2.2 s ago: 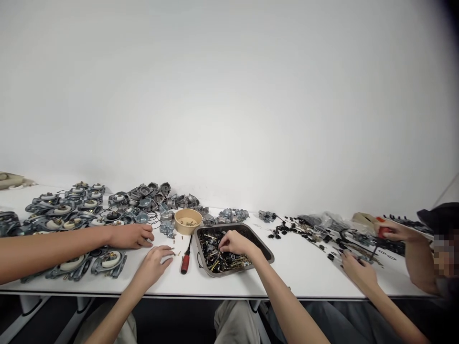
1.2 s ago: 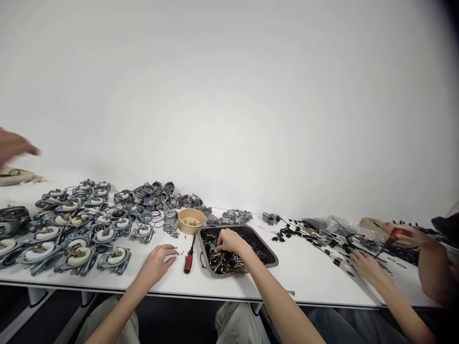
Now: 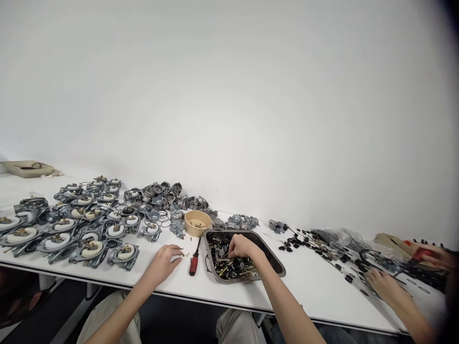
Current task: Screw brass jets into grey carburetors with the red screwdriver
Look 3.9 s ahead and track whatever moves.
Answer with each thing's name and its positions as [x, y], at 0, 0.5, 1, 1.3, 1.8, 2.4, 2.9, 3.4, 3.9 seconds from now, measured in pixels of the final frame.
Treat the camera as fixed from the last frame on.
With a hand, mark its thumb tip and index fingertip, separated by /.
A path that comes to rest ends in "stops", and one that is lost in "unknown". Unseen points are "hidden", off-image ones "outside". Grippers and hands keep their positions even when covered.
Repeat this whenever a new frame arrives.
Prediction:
right hand: [233, 258]/[229, 256] [235, 259]/[229, 260] [228, 249]/[228, 249] [232, 253]/[231, 256] [230, 256]/[224, 255] [232, 257]/[228, 258] [237, 246]/[237, 250] [222, 231]/[219, 230] [242, 253]/[240, 254]

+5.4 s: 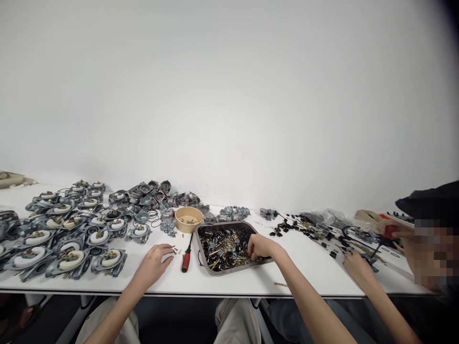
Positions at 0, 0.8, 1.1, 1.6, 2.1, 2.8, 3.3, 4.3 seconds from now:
metal tray of small parts: [232, 247] [232, 247] [232, 247] [232, 247] [232, 247] [245, 248] [253, 247] [289, 249]
right hand: [254, 259]/[249, 258] [251, 255]/[247, 255] [250, 260]/[247, 260] [250, 255]/[247, 254] [190, 242]/[186, 240] [212, 244]/[208, 241] [220, 241]/[215, 241] [253, 240]/[247, 238]

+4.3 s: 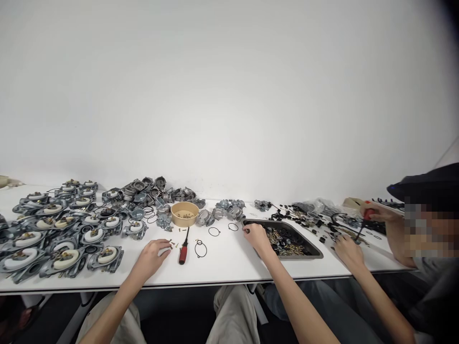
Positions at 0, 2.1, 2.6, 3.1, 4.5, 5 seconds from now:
grey carburetor body with white float: [106, 258] [106, 258] [106, 258] [106, 258] [160, 249] [153, 251]
left hand: [170, 250]/[172, 247] [170, 249]/[171, 245] [170, 249]/[171, 243] [168, 250]/[173, 245] [159, 262]/[159, 241] [146, 272]/[149, 247]

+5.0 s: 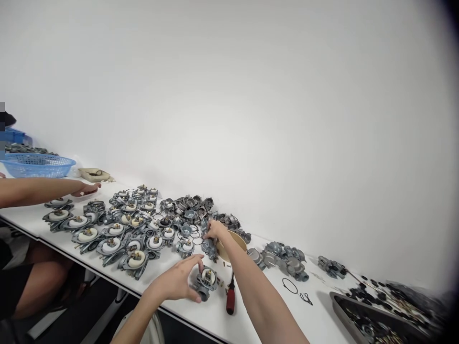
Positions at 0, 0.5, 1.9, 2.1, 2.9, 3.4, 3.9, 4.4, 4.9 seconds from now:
grey carburetor bowl cover: [215, 227] [222, 226] [209, 270] [209, 269] [219, 261] [222, 261] [211, 276] stops
left hand: [196, 304]/[202, 274] [203, 299]/[206, 268] [203, 300]/[207, 257] [203, 301]/[206, 254] [207, 306]/[206, 266] [210, 298]/[211, 274] [205, 296]/[207, 251] [207, 294]/[209, 257] [210, 293]/[210, 255]

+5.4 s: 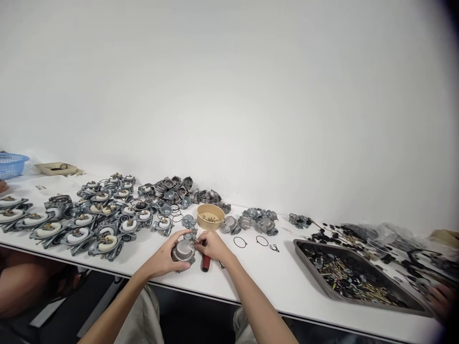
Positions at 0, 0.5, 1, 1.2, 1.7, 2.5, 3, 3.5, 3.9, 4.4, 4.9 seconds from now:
grey carburetor bowl cover: [184, 247] [184, 246] [182, 241] stops
small brass jet: [195, 243] [201, 233] [194, 237] [192, 240] [191, 239] [191, 244] [190, 248] [191, 245] [193, 242] stops
left hand: [188, 262]/[190, 230] [188, 255]/[191, 240] [188, 250]/[186, 235] [187, 251]/[186, 236] [186, 250]/[185, 238] [181, 243]/[179, 239] [174, 255]/[180, 238] [176, 255]/[180, 238] [181, 254]/[181, 239] stops
right hand: [197, 247]/[194, 248] [204, 233]/[200, 235] [196, 238]/[195, 238] [195, 240]/[193, 240] [195, 241]/[190, 243] [197, 247]/[190, 247] [197, 250]/[189, 252] [196, 246]/[192, 248] [194, 241]/[195, 241] [196, 238]/[192, 239] [193, 240]/[191, 242]

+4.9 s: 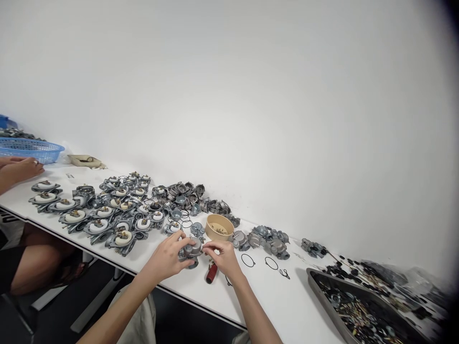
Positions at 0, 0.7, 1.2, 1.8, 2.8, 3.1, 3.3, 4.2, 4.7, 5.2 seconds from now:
red-handled screwdriver: [212, 270] [212, 270] [212, 270] [212, 270] [256, 265] [242, 274] stops
grey carburetor body with white float: [189, 253] [188, 252] [187, 252] [189, 252] [195, 254] [197, 259] [197, 259] stops
grey carburetor bowl cover: [193, 247] [192, 245] [192, 245] [192, 245] [198, 251] [200, 255] stops
left hand: [192, 260]/[195, 245] [191, 253]/[195, 243] [190, 252]/[189, 226] [193, 257]/[192, 239] [197, 262]/[200, 242] [196, 265]/[203, 246] [198, 265]/[204, 247] [197, 267]/[206, 248] stops
right hand: [204, 248]/[201, 250] [201, 254]/[199, 252] [200, 255]/[198, 253] [210, 255]/[201, 246] [265, 268]/[264, 267] [255, 276]/[252, 274] [252, 275]/[249, 273] [252, 275]/[249, 274] [254, 281]/[250, 281] [254, 281]/[251, 280]

